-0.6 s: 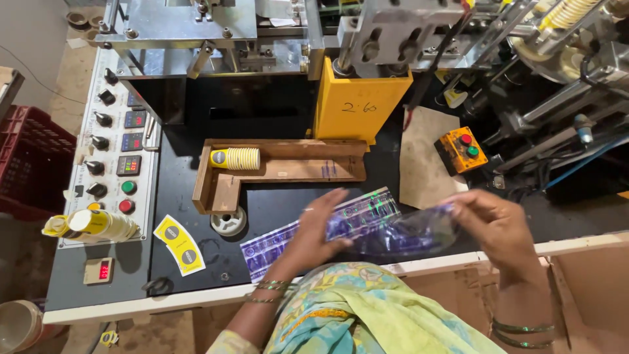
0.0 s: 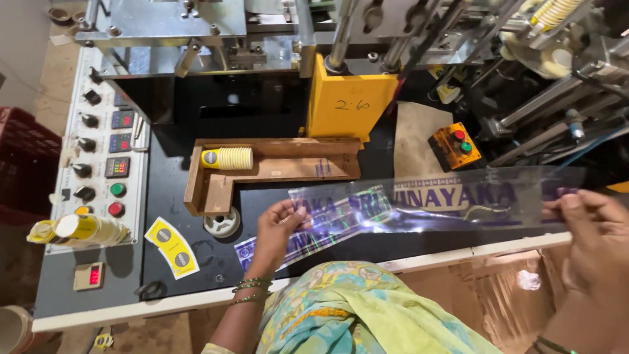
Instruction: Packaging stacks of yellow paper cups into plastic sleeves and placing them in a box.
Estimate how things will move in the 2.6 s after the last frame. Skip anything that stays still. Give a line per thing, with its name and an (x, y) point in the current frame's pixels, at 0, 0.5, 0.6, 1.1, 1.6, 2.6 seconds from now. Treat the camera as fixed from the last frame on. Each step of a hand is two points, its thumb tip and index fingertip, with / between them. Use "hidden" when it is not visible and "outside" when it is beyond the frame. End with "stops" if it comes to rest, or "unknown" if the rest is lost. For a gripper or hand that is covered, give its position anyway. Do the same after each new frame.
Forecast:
clear plastic sleeve with purple print: (437, 202) (379, 225) (381, 228) (387, 243) (366, 215) (422, 243)
left hand: (304, 213)/(308, 208) (315, 218)/(313, 220) (329, 223)/(326, 223) (352, 234)/(337, 242) (359, 227)/(340, 231) (346, 183)/(343, 183)
right hand: (577, 200)/(573, 201) (435, 211)/(439, 200) (388, 222)/(387, 206) (357, 214)/(356, 203) (362, 218)/(367, 212) (356, 211)/(363, 203)

